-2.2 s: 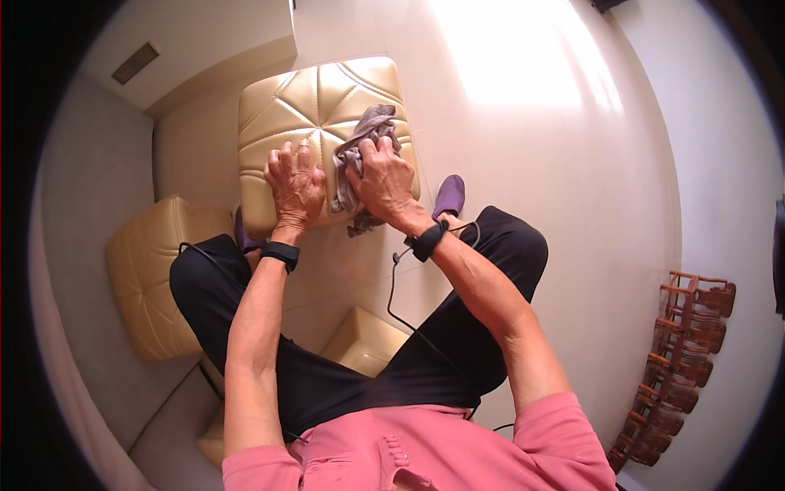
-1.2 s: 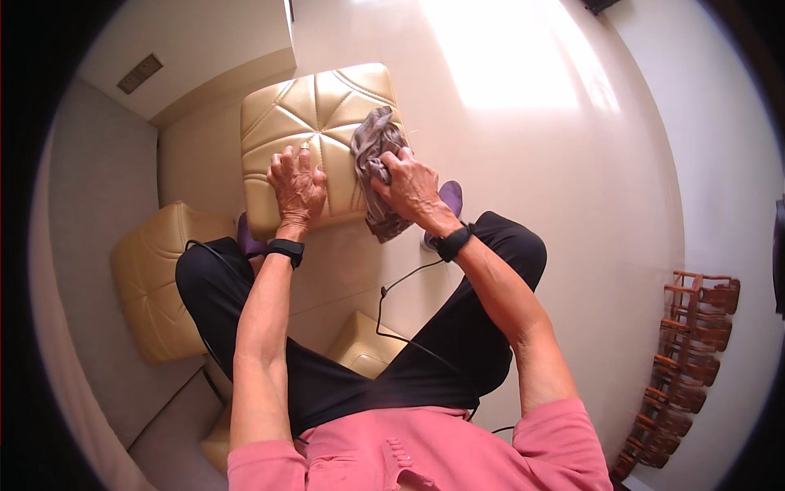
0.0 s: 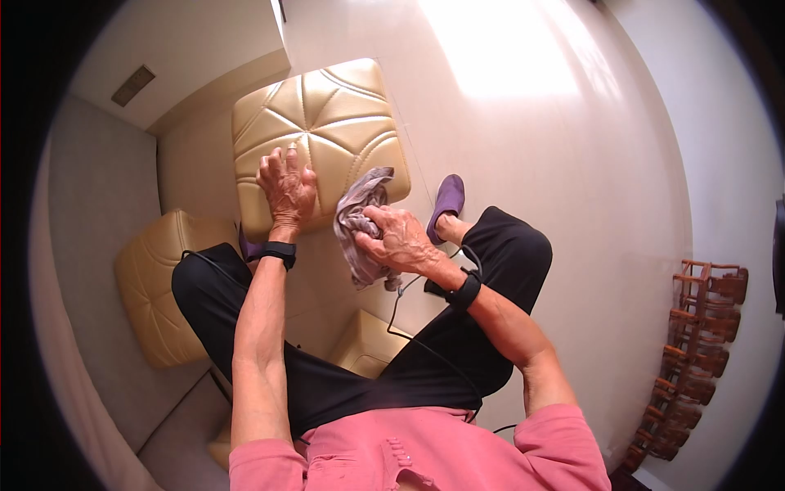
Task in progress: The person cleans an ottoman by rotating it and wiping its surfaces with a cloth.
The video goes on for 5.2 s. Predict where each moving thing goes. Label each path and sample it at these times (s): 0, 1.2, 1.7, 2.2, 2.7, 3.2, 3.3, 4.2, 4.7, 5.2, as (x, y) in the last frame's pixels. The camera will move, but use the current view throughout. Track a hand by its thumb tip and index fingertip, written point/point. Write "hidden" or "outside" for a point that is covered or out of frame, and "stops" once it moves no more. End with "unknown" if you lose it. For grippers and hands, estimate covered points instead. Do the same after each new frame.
gray-purple striped cloth: (364, 223) (357, 212) (347, 218) (315, 223) (313, 223) (311, 223) (310, 223) (302, 228) stops
left hand: (306, 171)/(293, 147) (320, 164)/(308, 141) (318, 163)/(305, 142) (305, 169)/(292, 148) (302, 170)/(289, 150) (300, 170)/(288, 149) (302, 170)/(289, 150) (300, 171)/(286, 152) stops
right hand: (359, 237)/(365, 220) (363, 209)/(361, 194) (350, 218)/(351, 204) (317, 229)/(318, 213) stops

